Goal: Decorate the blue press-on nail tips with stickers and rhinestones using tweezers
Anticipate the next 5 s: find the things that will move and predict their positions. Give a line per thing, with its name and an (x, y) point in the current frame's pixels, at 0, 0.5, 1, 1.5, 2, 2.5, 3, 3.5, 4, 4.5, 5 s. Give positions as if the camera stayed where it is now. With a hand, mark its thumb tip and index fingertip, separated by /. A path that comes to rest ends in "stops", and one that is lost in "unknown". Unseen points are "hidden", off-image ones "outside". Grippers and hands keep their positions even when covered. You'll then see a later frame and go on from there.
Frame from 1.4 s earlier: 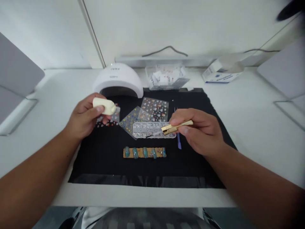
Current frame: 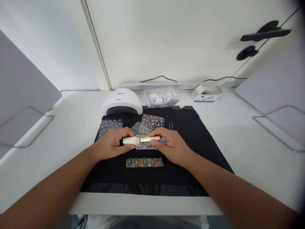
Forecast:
cream nail polish bottle: (131, 141) (134, 140) (125, 132) (107, 114) (86, 119) (88, 119) stops
gold polish cap with brush: (150, 139) (151, 139) (130, 123) (101, 99) (77, 109) (78, 111) stops
purple-blue tweezers: (171, 127) (171, 127) (171, 127) (171, 127) (171, 127) (171, 127) (185, 137) (222, 107) (196, 111) (194, 114) (195, 114)
sticker sheet with yellow and blue designs: (136, 128) (136, 128) (136, 128) (136, 128) (136, 128) (136, 128) (136, 128) (136, 128) (136, 128) (133, 132) (133, 133)
left hand: (133, 145)/(132, 140) (135, 145)/(134, 140) (126, 137)/(123, 134) (108, 116)/(107, 115) (89, 121)/(87, 120) (90, 121)/(87, 122) (88, 124)/(85, 123) (95, 138)/(90, 140) (130, 141)/(127, 127) (130, 146)/(129, 129) (129, 144)/(129, 131)
right hand: (152, 140)/(149, 137) (149, 141)/(146, 136) (131, 126)/(130, 125) (153, 116)/(150, 108) (177, 137)/(168, 137) (174, 135)/(170, 138) (187, 127)/(185, 131) (201, 108)/(202, 112) (188, 111)/(189, 114) (185, 113)/(188, 116) (185, 113)/(189, 116)

